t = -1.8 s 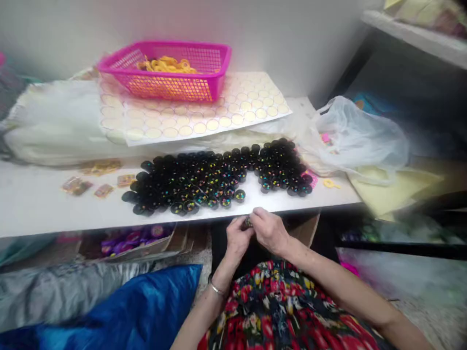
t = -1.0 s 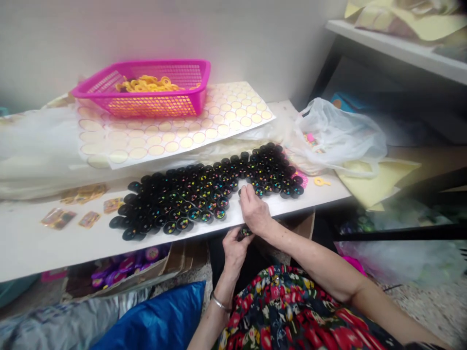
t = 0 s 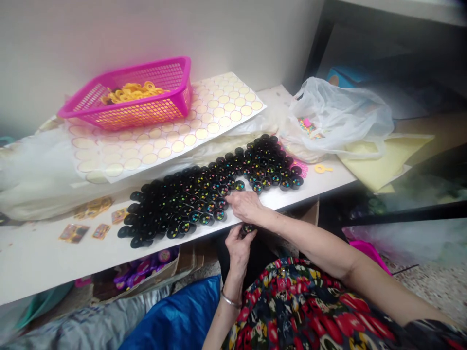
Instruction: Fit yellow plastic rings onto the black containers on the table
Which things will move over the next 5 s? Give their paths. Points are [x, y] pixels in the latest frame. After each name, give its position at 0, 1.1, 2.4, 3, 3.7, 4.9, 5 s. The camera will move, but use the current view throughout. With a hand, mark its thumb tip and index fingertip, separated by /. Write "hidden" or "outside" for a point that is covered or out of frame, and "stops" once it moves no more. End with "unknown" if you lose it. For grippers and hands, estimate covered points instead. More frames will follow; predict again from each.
black container with beads: [247, 229] [247, 229] [232, 237] [246, 226] [284, 205] [321, 133] [322, 122]
left hand: [255, 231]/[247, 222] [254, 231]/[248, 223] [238, 238]/[230, 228] [255, 228]/[245, 217] [295, 208]/[286, 196] [329, 138]/[331, 133] [330, 128]/[332, 125]
right hand: [234, 203]/[229, 204] [231, 202]/[221, 196] [230, 203]/[225, 202] [317, 190]/[310, 189] [307, 135]/[303, 136] [334, 117]/[319, 119] [334, 110]/[320, 116]

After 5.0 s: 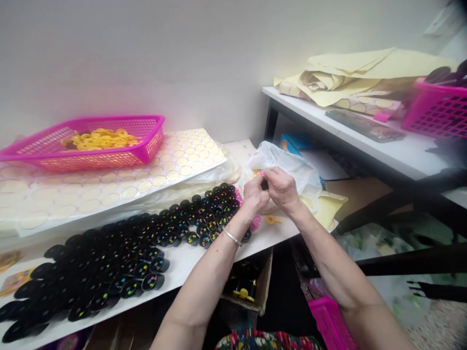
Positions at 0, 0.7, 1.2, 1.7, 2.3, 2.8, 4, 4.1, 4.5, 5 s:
black container with beads: [264, 185] [259, 178] [243, 246] [237, 264] [232, 262] [238, 266] [215, 263] [208, 264] [196, 267] [190, 277]
yellow plastic ring with tab: [271, 220] [271, 220] [271, 220] [271, 220] [271, 220] [271, 220] [273, 222] [274, 223] [215, 266] [191, 267]
left hand: [270, 191]/[272, 188] [267, 182]/[266, 176] [252, 255]/[247, 239] [248, 273]/[242, 259] [240, 268]/[234, 256] [245, 271]/[243, 260] [223, 267]/[217, 256] [215, 268]/[209, 257] [203, 272]/[196, 255] [192, 278]/[198, 265]
right hand: [269, 178]/[261, 181] [271, 177]/[267, 173] [259, 231]/[257, 235] [259, 227]/[254, 227] [261, 232]/[260, 234] [244, 263]/[240, 267] [267, 225]/[274, 221] [268, 226]/[276, 223] [209, 276]/[214, 264] [186, 276]/[196, 270]

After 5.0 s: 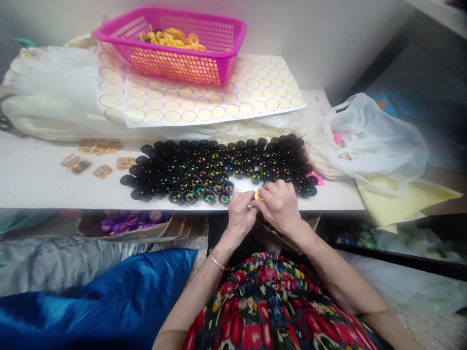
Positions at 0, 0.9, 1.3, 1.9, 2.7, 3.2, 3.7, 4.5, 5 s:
black container with beads: [252, 202] [252, 203] [257, 201] [259, 202] [257, 200] [257, 197] [260, 196] [270, 208] [278, 214]
yellow plastic ring with tab: [258, 195] [256, 192] [259, 195] [267, 192] [266, 192] [263, 192] [264, 190] [271, 202] [279, 207]
left hand: [254, 204]/[260, 196] [246, 197]/[248, 192] [257, 191]/[260, 191] [258, 192]/[260, 191] [257, 189]/[259, 192] [258, 186]/[258, 191] [261, 184]/[255, 194] [271, 218]/[273, 195] [286, 224]/[282, 207]
right hand: [255, 200]/[261, 199] [255, 196]/[260, 196] [258, 198]/[259, 190] [262, 188]/[261, 196] [258, 190]/[259, 194] [255, 195]/[257, 193] [255, 194]/[255, 192] [272, 210]/[270, 203] [283, 228]/[292, 199]

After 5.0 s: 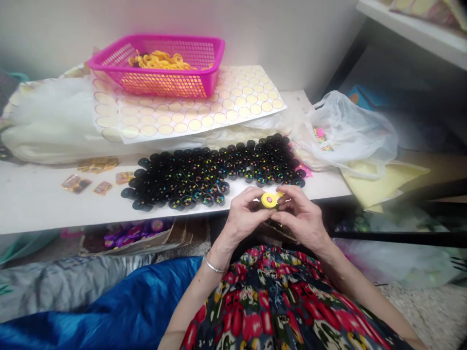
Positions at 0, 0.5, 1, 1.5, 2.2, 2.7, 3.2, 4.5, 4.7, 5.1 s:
black container with beads: [267, 205] [270, 212] [282, 228] [288, 229] [290, 237] [287, 229] [287, 224] [292, 221] [291, 221] [286, 221]
yellow plastic ring with tab: [269, 200] [273, 209] [285, 226] [295, 231] [297, 239] [296, 232] [298, 225] [301, 220] [298, 219] [296, 222]
left hand: [276, 213]/[270, 199] [279, 225]/[278, 206] [289, 242]/[293, 222] [298, 241]/[305, 230] [295, 244]/[305, 244] [291, 239]/[296, 222] [282, 229]/[292, 218] [292, 230]/[294, 216] [290, 233]/[296, 218] [288, 228]/[289, 216]
right hand: [273, 217]/[278, 190] [288, 210]/[283, 204] [313, 240]/[287, 215] [302, 248]/[283, 209] [295, 253]/[278, 226] [299, 239]/[282, 217] [292, 237]/[289, 214] [297, 230]/[291, 210] [296, 225]/[290, 213] [295, 232]/[293, 204]

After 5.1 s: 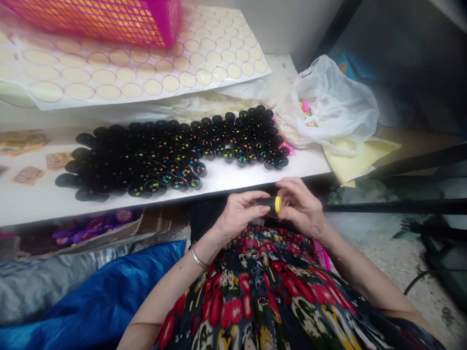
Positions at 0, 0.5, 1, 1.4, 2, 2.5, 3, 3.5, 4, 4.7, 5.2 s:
black container with beads: [268, 204] [267, 203] [261, 199] [259, 198] [260, 198] [260, 198] [259, 197] [261, 203] hidden hidden hidden
black container with beads: [195, 182] [195, 182] [195, 182] [195, 182] [195, 182] [195, 182] [195, 182] [195, 182] [191, 183] [209, 178] [239, 172]
yellow plastic ring with tab: [278, 204] [276, 202] [271, 197] [268, 197] [267, 196] [266, 198] [266, 200] [266, 202] hidden hidden hidden
left hand: [270, 211]/[271, 198] [269, 210]/[271, 196] [265, 208]/[266, 192] [261, 208]/[260, 193] [259, 205]/[263, 191] [262, 204]/[267, 191] [262, 202]/[270, 191] [258, 212]/[265, 200] [201, 190]/[186, 181] [216, 181]/[201, 173] [245, 175]/[238, 164]
right hand: [276, 215]/[275, 186] [279, 200]/[269, 191] [271, 205]/[265, 189] [272, 190]/[261, 198] [268, 191]/[257, 191] [267, 187]/[257, 195] [264, 193]/[256, 194] [264, 200]/[259, 203] [266, 194]/[266, 196] [295, 154]/[289, 156] [293, 157]/[292, 161]

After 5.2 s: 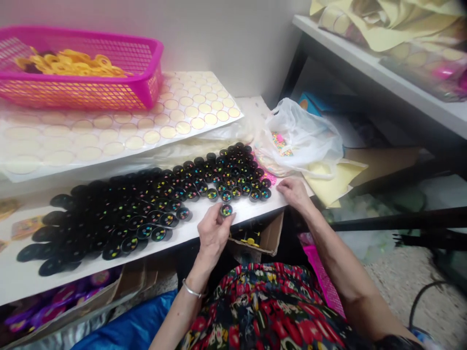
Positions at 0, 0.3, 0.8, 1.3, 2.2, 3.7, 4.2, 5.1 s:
pink basket of yellow rings: [74, 69] [74, 69] [74, 69] [74, 69] [74, 69] [86, 60] [211, 59] [255, 98]
right hand: [278, 187]/[278, 190] [281, 188]/[278, 190] [229, 209]/[227, 215] [228, 212]/[226, 213] [280, 140]/[276, 142] [164, 95]/[170, 96] [249, 111]/[252, 109] [268, 139]/[273, 134]

